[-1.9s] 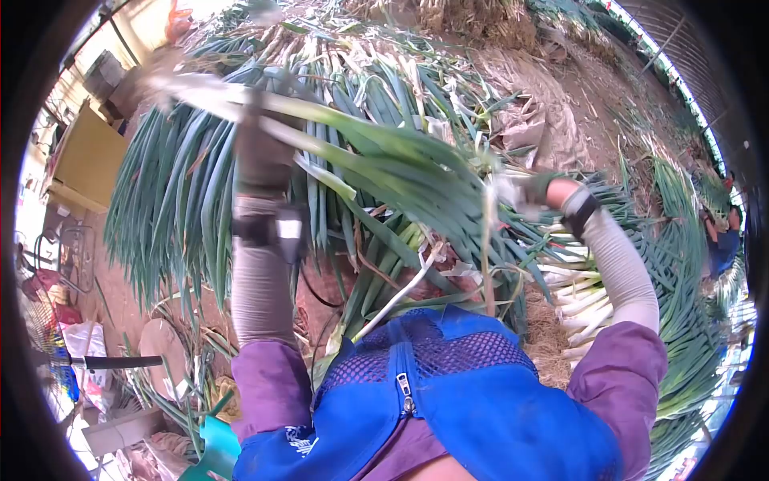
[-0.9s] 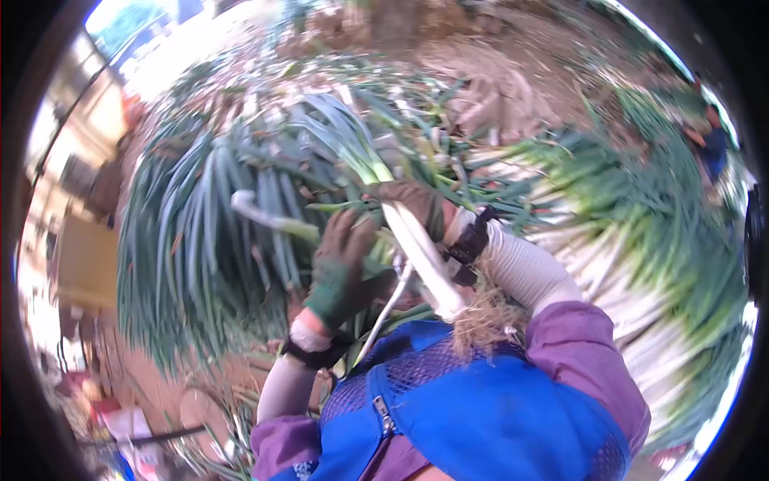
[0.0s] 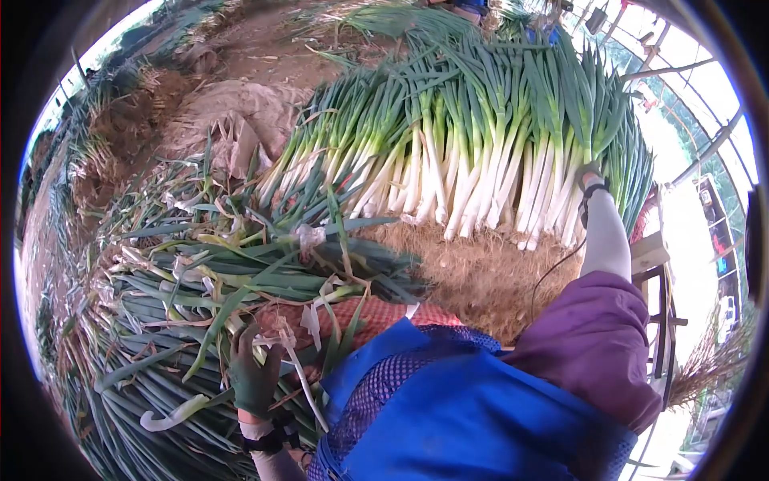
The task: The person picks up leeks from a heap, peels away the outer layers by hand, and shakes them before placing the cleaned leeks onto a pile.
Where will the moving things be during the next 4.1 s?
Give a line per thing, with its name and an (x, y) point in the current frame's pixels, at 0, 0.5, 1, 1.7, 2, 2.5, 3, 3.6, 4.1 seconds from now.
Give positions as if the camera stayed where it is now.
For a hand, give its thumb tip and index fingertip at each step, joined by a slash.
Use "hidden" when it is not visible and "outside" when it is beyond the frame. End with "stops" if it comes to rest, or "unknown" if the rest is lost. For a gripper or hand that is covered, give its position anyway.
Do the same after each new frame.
bunch of leeks: hidden hidden hidden hidden hidden (247, 264) (242, 266) (232, 245) (179, 248)
left hand: (275, 348)/(256, 327) (270, 348)/(252, 330) (260, 342)/(248, 327) (192, 286)/(184, 272) (188, 279)/(184, 276) (204, 301)/(201, 307) (204, 293)/(201, 294) (205, 289)/(195, 279) (165, 261)/(165, 238)
right hand: (586, 158)/(593, 152) (603, 143)/(613, 142) (459, 105)/(463, 94) (204, 280)/(201, 280) (207, 308)/(200, 311) (255, 297)/(256, 306) (253, 268)/(255, 258) (249, 260)/(249, 241) (231, 273)/(214, 237)

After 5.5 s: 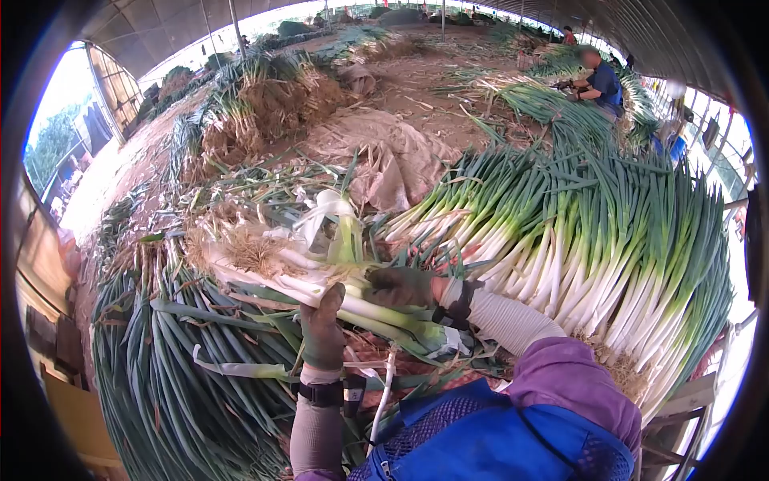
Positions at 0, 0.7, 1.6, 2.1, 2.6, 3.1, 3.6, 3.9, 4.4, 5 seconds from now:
bunch of leeks: (361, 307) (338, 310) (346, 334) (349, 343) (358, 342) (352, 342) (346, 341) (359, 318) (337, 311) (328, 314)
handful of peeled leek skins and leaves: hidden hidden (351, 139) (305, 242) (316, 143) (261, 179) (262, 183) (295, 122) (388, 99) (253, 170)
left hand: (338, 291)/(342, 279) (340, 294)/(340, 280) (365, 346)/(369, 306) (369, 375)/(383, 324) (375, 374)/(393, 321) (380, 376)/(395, 335) (378, 371)/(390, 335) (369, 320)/(381, 302) (354, 318)/(358, 312) (342, 313)/(339, 293)
right hand: (373, 286)/(361, 285) (368, 284)/(365, 243) (333, 107)/(316, 99) (357, 289)/(336, 289) (320, 100)/(316, 86) (292, 215)/(284, 219) (271, 230)/(248, 219) (307, 126)/(279, 106) (378, 126)/(376, 112) (231, 173)/(235, 158)

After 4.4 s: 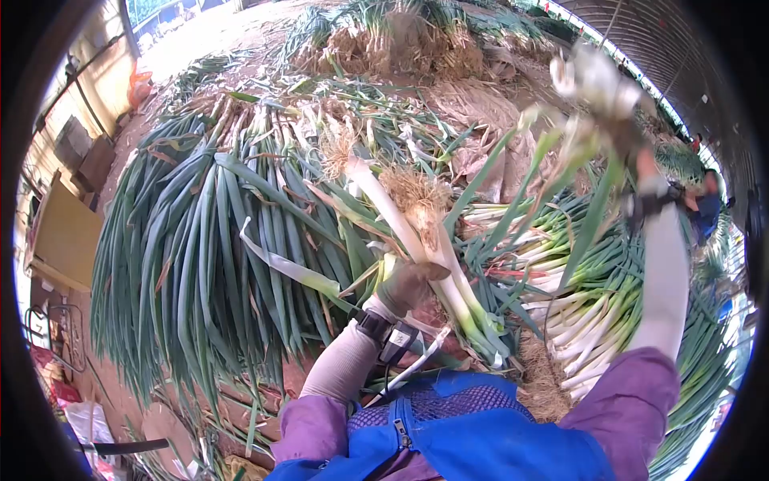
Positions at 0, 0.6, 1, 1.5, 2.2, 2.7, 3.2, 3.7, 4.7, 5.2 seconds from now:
bunch of leeks: (441, 267) (433, 266) (439, 263) (448, 273) (484, 221) (238, 90) (234, 260) (339, 298) (397, 273) (696, 297)
handful of peeled leek skins and leaves: (583, 114) (431, 88) hidden hidden hidden hidden hidden hidden hidden hidden
left hand: (439, 280)/(446, 276) (430, 269)/(440, 249) (439, 262)/(451, 239) (440, 247)/(449, 239) (516, 201)/(541, 168) unknown
right hand: (564, 129)/(565, 116) (409, 75)/(415, 65) (428, 220)/(442, 210) (479, 243)/(477, 214) (507, 237)/(508, 187) (500, 277)/(503, 262) (405, 291)/(365, 310) (375, 299)/(358, 292) (429, 258)/(403, 256) (708, 272)/(707, 251)

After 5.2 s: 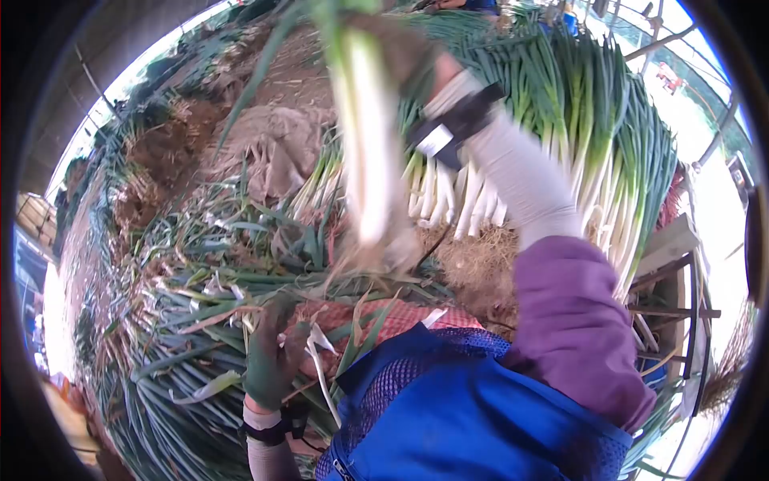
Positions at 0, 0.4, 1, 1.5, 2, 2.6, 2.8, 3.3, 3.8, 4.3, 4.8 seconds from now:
bunch of leeks: (357, 66) (608, 92) (581, 122) (561, 138) (561, 138) hidden hidden hidden hidden hidden hidden
bunch of leeks: hidden hidden hidden hidden hidden hidden hidden (292, 253) (256, 251) (222, 263) (233, 277)
left hand: (301, 327)/(288, 303) (301, 331)/(301, 323) (300, 337)/(304, 330) (282, 321)/(277, 312) (235, 295)/(225, 283) (265, 300)/(257, 286) (269, 305)/(262, 290) (272, 304)/(266, 290) (251, 289)/(242, 278) (201, 253)/(204, 249) (222, 279)/(211, 269)
right hand: (346, 37)/(336, 27) (591, 90)/(608, 80) (568, 116)/(592, 116) (422, 113)/(417, 108) (282, 260)/(286, 257) (273, 253)/(276, 252) (282, 244)/(284, 240) (293, 262)/(301, 258) (257, 265)/(268, 252) (236, 279)/(243, 255) (270, 279)/(266, 282)

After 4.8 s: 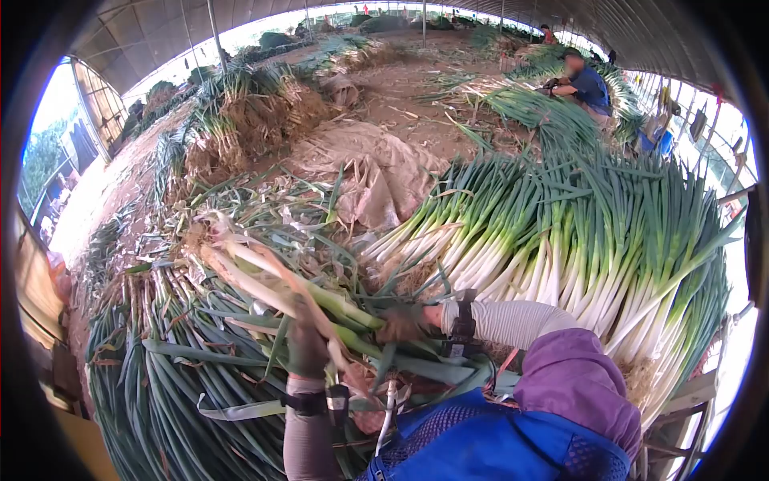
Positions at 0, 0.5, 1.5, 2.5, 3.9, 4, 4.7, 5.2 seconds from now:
bunch of leeks: (336, 319) (352, 304) (313, 343) (320, 362) (344, 363) (344, 363) (286, 365) (127, 379)
handful of peeled leek skins and leaves: hidden hidden (435, 311) (358, 294) (290, 351) (283, 347) (424, 316) (234, 201)
left hand: (328, 319)/(316, 301) (355, 322)/(356, 320) (297, 335)/(299, 326) (329, 360)/(331, 346) (364, 347)/(364, 341) (366, 350)/(366, 344) (268, 350)/(275, 343) (110, 375)/(116, 363)
right hand: (376, 335)/(366, 334) (389, 306)/(389, 288) (424, 282)/(406, 268) (352, 317)/(330, 302) (299, 332)/(253, 296) (295, 327)/(254, 301) (449, 319)/(445, 314) (212, 187)/(216, 165)

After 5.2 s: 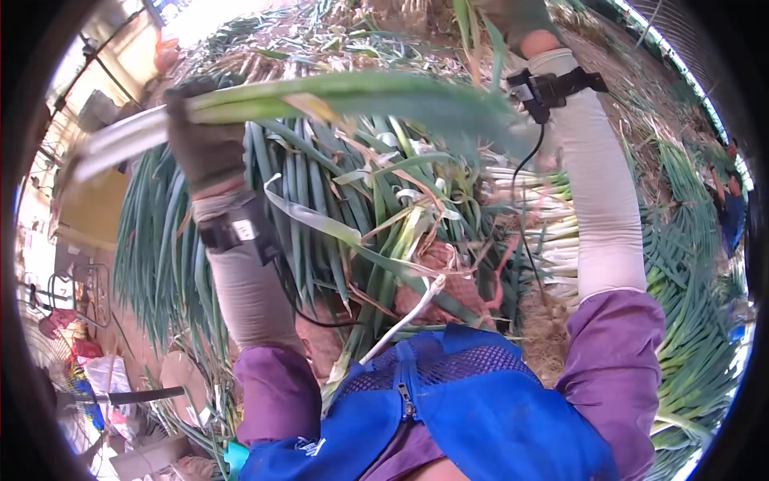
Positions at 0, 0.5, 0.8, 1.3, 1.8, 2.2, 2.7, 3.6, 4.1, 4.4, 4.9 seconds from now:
bunch of leeks: (228, 106) (297, 177) (278, 185) (262, 177) (433, 221) (548, 228) (719, 369) (659, 432) (638, 477) (645, 465) hidden
left hand: (211, 91)/(226, 86) (268, 171)/(286, 158) (248, 182)/(263, 172) (223, 179)/(242, 166) (430, 239)/(445, 216) (427, 247)/(435, 211) (449, 254)/(455, 225) (446, 265)/(449, 255) (434, 255)/(432, 254) (436, 260)/(435, 258) (470, 269)/(475, 256)
right hand: (472, 4)/outside (345, 156)/(359, 123) (399, 162)/(400, 155) (534, 307)/(541, 300) (452, 181)/(430, 199) (551, 197)/(537, 199) unknown

